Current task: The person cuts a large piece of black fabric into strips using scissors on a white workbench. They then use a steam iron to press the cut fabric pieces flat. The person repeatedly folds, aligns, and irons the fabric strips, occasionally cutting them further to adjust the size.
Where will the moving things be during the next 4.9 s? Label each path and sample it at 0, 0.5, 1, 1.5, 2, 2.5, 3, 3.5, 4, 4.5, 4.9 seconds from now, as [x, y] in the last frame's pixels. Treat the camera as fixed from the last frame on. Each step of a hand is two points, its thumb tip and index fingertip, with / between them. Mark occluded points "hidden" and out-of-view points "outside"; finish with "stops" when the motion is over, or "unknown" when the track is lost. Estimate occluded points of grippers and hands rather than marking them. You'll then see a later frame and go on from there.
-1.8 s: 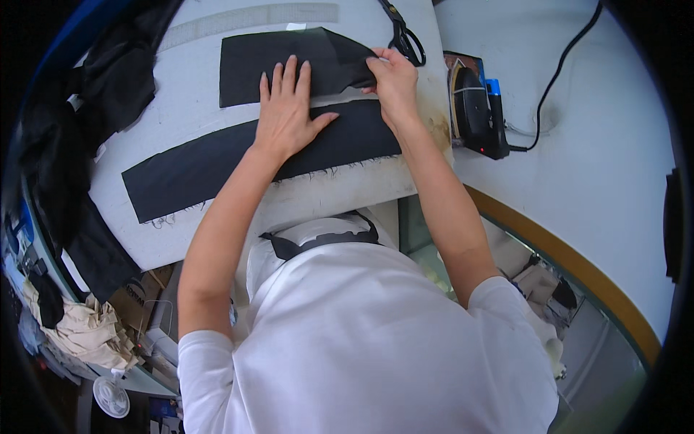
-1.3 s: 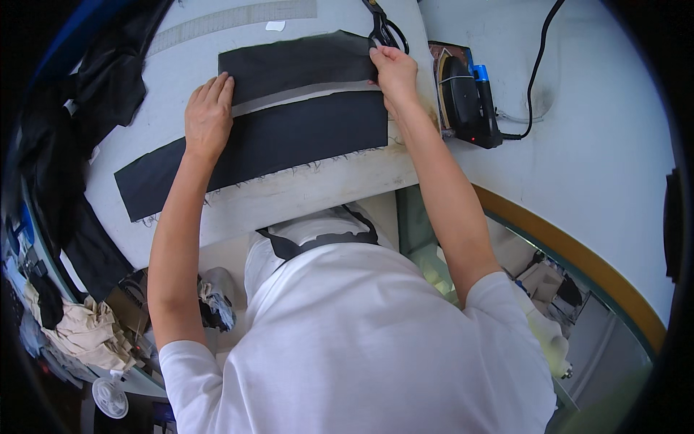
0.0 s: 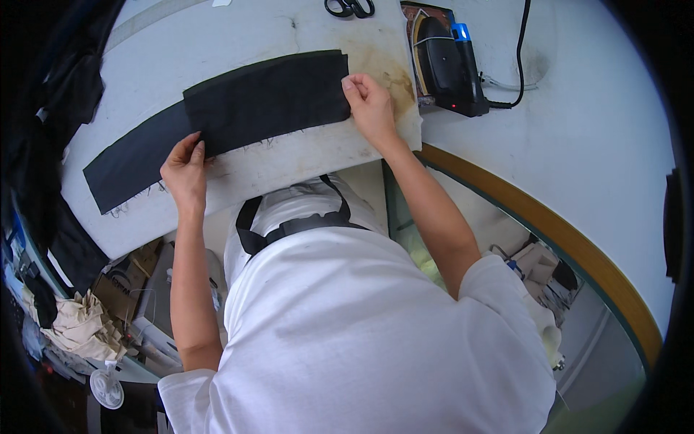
steam iron with blue button: [447, 67] [447, 67] [447, 67] [447, 67] [447, 67] [447, 67] [442, 79] [289, 101] [385, 88] [255, 114] [215, 122]
left hand: [200, 139]/[196, 131] [192, 127]/[178, 114] [197, 125]/[183, 111] [192, 105]/[183, 113] [248, 119]/[231, 89] [257, 119]/[234, 86] [228, 144]/[199, 120] unknown
right hand: [343, 83]/[346, 81] [336, 74]/[344, 61] [339, 71]/[345, 59] [336, 96]/[338, 87] [337, 62]/[338, 49] [403, 53]/[407, 47] [439, 57]/[446, 72] [286, 106]/[313, 93] [384, 73]/[399, 72] [262, 116]/[287, 101] [217, 119]/[244, 104]

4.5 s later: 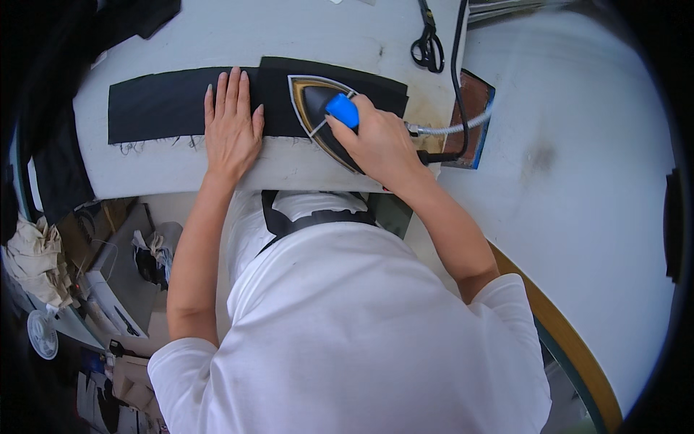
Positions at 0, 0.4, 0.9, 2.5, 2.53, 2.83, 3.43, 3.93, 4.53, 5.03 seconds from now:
steam iron with blue button: [334, 117] [300, 106] [280, 106] [474, 150] [475, 147] [473, 133] stops
long frayed black fabric strip: [258, 103] [258, 103] [258, 103] [252, 100] [251, 100] [252, 99] [248, 102] [224, 104] [232, 107] [235, 108]
left hand: [258, 105]/[245, 73] [224, 103]/[206, 77] [184, 105]/[168, 83] [112, 133]/[100, 135] [109, 132]/[99, 137] [120, 122]/[115, 125] [168, 133]/[163, 116] [123, 135]/[119, 128] [117, 142]/[113, 133] [172, 94]/[183, 95]
right hand: [337, 122]/[359, 118] [294, 104]/[320, 102] [272, 106]/[301, 96] [488, 122]/[488, 138] [490, 119]/[490, 135] [489, 106]/[488, 121] [292, 106]/[297, 96] [176, 61]/[182, 56] outside outside

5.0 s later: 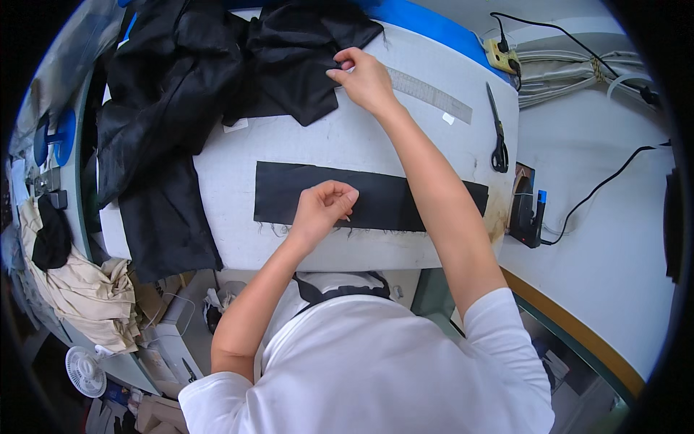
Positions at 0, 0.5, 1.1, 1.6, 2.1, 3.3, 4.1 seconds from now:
sheer black interfacing piece: [295, 85] [316, 116] [387, 193] [345, 202] [341, 194] [343, 197] [346, 235]
left hand: [352, 195]/[354, 195] [335, 183]/[359, 181] [308, 170]/[307, 164] [283, 179]/[278, 187] [278, 178]/[272, 188] [283, 193]/[273, 205] [258, 211]/[269, 203]
right hand: [331, 73]/[342, 64] [360, 121]/[372, 118] [444, 186]/[443, 185] [397, 183]/[403, 182] [399, 193]/[401, 195] [392, 214]/[403, 204] [411, 225]/[401, 225]

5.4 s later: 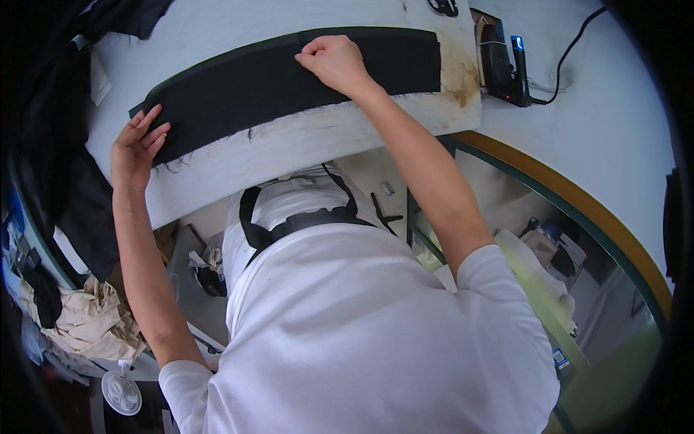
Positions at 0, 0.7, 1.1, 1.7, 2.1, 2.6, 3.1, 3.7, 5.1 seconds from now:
steam iron with blue button: [501, 65] [501, 65] [501, 65] [502, 65] [423, 82] [286, 76] [217, 93] [126, 139] [345, 89]
left hand: [141, 125]/[144, 109] [167, 136]/[172, 119] [221, 125]/[225, 106] [264, 98]/[261, 83] [230, 104]/[210, 82] [220, 98]/[197, 71] [179, 106]/[156, 85] [131, 151]/[114, 137] [141, 155]/[119, 142]
right hand: [299, 58]/[309, 56] [301, 56]/[307, 56] [358, 38]/[369, 38] [506, 53]/[512, 59] [427, 80]/[433, 78] [303, 76]/[327, 66] [246, 99]/[269, 80] [137, 139]/[162, 114] [340, 107]/[360, 93]

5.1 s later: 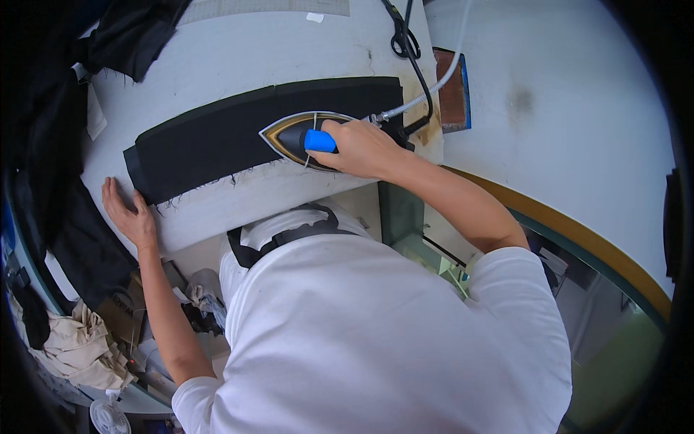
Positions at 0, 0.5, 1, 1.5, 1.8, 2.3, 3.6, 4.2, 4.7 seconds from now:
steam iron with blue button: [317, 141] [308, 122] [457, 118] [463, 99] [465, 104] stops
long frayed black fabric strip: [260, 130] [260, 130] [260, 130] [260, 130] [260, 130] [260, 130] [260, 128] [224, 155] [195, 164]
sheer black interfacing piece: [342, 100] [342, 100] [342, 100] [342, 100] [342, 100] [342, 100] [341, 108] [296, 123] hidden
sheer black interfacing piece: [208, 141] [208, 141] [208, 141] [208, 141] [208, 141] [208, 141] [214, 136] [188, 158] [149, 172]
large black satin garment: [49, 168] [49, 168] [49, 168] [49, 168] [59, 195] [57, 212] [51, 176] stops
left hand: [134, 192]/[114, 177] [132, 193]/[114, 177] [126, 199]/[109, 185] [145, 262]/[137, 267] [116, 270]/[122, 276] [101, 244]/[97, 245] [141, 165]/[143, 176] [126, 185]/[127, 190] [131, 202]/[144, 204]
right hand: [313, 156]/[330, 142] [304, 126]/[321, 117] [460, 93]/[464, 111] [467, 75]/[471, 88] [433, 65]/[437, 60] [242, 180]/[241, 171] [399, 102]/[413, 105] [328, 86]/[328, 72] [149, 187]/[152, 167]

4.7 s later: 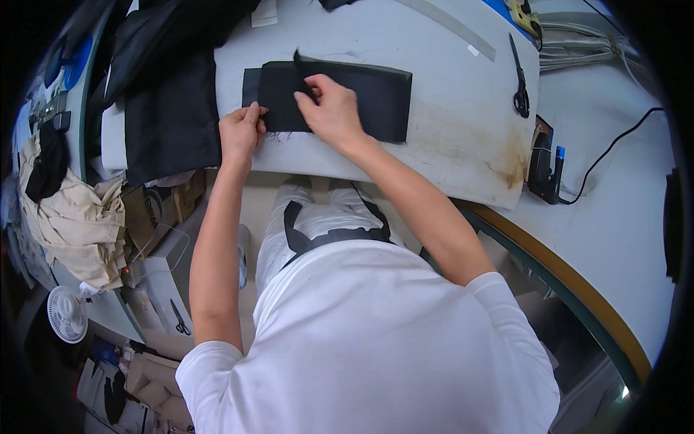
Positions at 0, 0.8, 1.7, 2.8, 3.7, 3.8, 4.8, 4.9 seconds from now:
long frayed black fabric strip: [352, 103] [322, 113] [322, 113] [322, 113] [322, 113] [322, 113] [319, 100] [318, 100]
large black satin garment: [173, 60] [173, 60] [293, 31] [296, 45] [294, 49] [293, 48] [161, 24] [161, 24]
left hand: [256, 103]/[266, 113] [193, 127]/[188, 132] [225, 12]/outside [267, 71]/[255, 71] [272, 72]/[261, 69] [273, 72]/[262, 69] [260, 103]/[246, 104] [265, 106]/[253, 108]
right hand: [299, 95]/[308, 82] [280, 143]/[283, 137] outside [388, 94]/[402, 96] [394, 97]/[409, 97] [393, 96]/[408, 96] [343, 117]/[349, 109] [339, 123]/[345, 116]

